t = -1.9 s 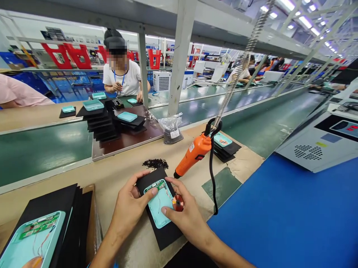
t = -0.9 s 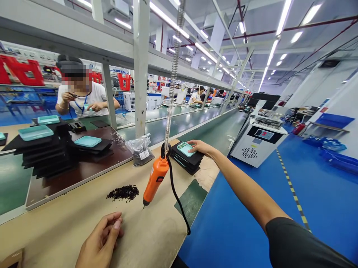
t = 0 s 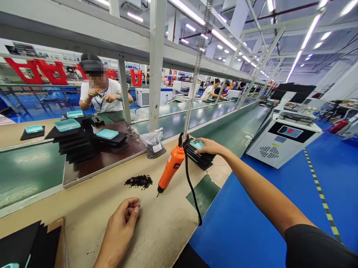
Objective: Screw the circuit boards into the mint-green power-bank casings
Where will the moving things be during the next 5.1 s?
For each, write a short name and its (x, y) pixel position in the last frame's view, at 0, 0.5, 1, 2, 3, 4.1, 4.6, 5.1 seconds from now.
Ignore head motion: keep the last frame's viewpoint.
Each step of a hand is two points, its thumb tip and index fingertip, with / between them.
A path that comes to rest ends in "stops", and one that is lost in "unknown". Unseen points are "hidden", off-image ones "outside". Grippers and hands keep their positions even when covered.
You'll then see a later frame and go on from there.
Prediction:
mint-green power-bank casing on black pad: outside outside outside (150, 235) (139, 241) (138, 238) (141, 236) (144, 234)
left hand: (143, 202)/(140, 201) (141, 206)/(142, 203) outside (151, 250)/(153, 239) (137, 265)/(133, 226) (137, 184)/(140, 179) (137, 180)/(140, 180) (131, 197)/(132, 201)

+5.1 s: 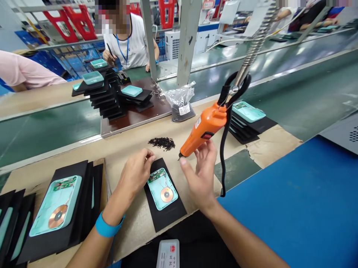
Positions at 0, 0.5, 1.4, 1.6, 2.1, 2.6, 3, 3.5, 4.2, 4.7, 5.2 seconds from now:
orange electric screwdriver: (204, 130) (190, 103) (183, 118) (183, 119) (172, 125) (168, 127) (163, 128) (197, 114) (206, 111) (208, 116) (200, 121)
left hand: (152, 156)/(153, 160) (152, 164)/(151, 168) (153, 165)/(153, 170) (156, 168)/(155, 165) (156, 175)/(156, 171) (155, 175)/(156, 171) (155, 175)/(159, 169) (157, 169)/(157, 165) (156, 142)/(159, 144) (155, 158)/(154, 163) (156, 166)/(154, 170)
right hand: (183, 158)/(200, 138) (150, 110)/(163, 113) (146, 123)/(161, 126) (145, 127)/(158, 127) (138, 143)/(152, 141) (135, 148)/(149, 145) (131, 153)/(146, 149) (163, 120)/(172, 116) (179, 110)/(185, 109) (179, 115)/(184, 113) (168, 122)/(174, 120)

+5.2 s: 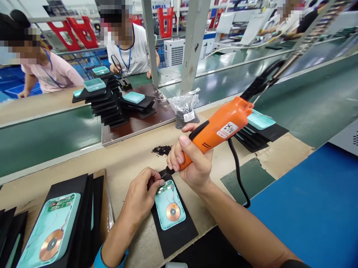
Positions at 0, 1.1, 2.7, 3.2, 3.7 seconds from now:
orange electric screwdriver: (215, 132) (199, 142) (155, 153) (146, 156) (172, 149)
right hand: (180, 135)/(185, 131) (163, 146)/(174, 141) (114, 185)/(134, 172) (108, 190)/(125, 175) (130, 175)/(148, 156)

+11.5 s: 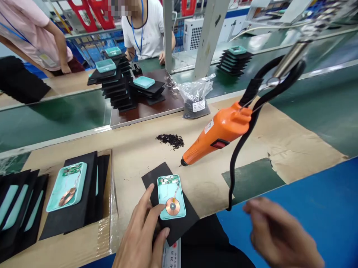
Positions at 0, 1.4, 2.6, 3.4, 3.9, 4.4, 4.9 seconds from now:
mint-green power-bank casing on black pad: (171, 197) (168, 197) (159, 184) stops
orange electric screwdriver: (216, 135) (216, 135) (216, 135) (193, 99) (206, 101) (201, 103) (166, 111)
left hand: (158, 221)/(165, 205) (162, 140)/(166, 140) (150, 160)/(156, 161) (145, 150)/(151, 164) (149, 152)/(151, 166) (147, 152)/(154, 167) (155, 168)/(157, 167)
right hand: (243, 202)/(244, 199) (176, 234)/(177, 214) (185, 162)/(204, 144) (158, 88)/(173, 105) (161, 99)/(174, 112) (155, 103)/(171, 116) (128, 139)/(151, 132)

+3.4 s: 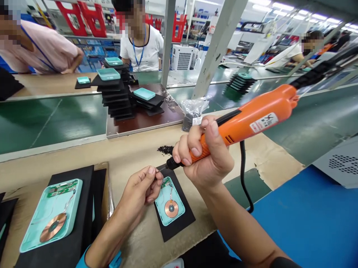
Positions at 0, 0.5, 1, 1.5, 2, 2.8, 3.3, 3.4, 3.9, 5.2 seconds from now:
mint-green power-bank casing on black pad: (169, 201) (169, 201) (169, 201) (168, 201) (168, 201) (169, 201) (169, 197) (170, 194) stops
orange electric screwdriver: (238, 125) (255, 129) (253, 131) (206, 132) (191, 134) (185, 136) (235, 123) (236, 123) (238, 122) (236, 134)
left hand: (160, 165)/(162, 180) (162, 166)/(162, 182) (160, 166)/(165, 182) (161, 183)/(162, 182) (161, 184)/(162, 183) (160, 184)/(160, 185) (161, 180)/(163, 179) (162, 177)/(163, 176) (163, 152)/(167, 152) (162, 174)/(161, 178)
right hand: (211, 114)/(207, 126) (211, 122)/(210, 133) (206, 126)/(207, 136) (161, 156)/(174, 148) (157, 157)/(170, 152) (152, 160)/(166, 156) (203, 121)/(202, 123) (208, 118)/(206, 122) (212, 118)/(206, 122) (209, 127)/(204, 133)

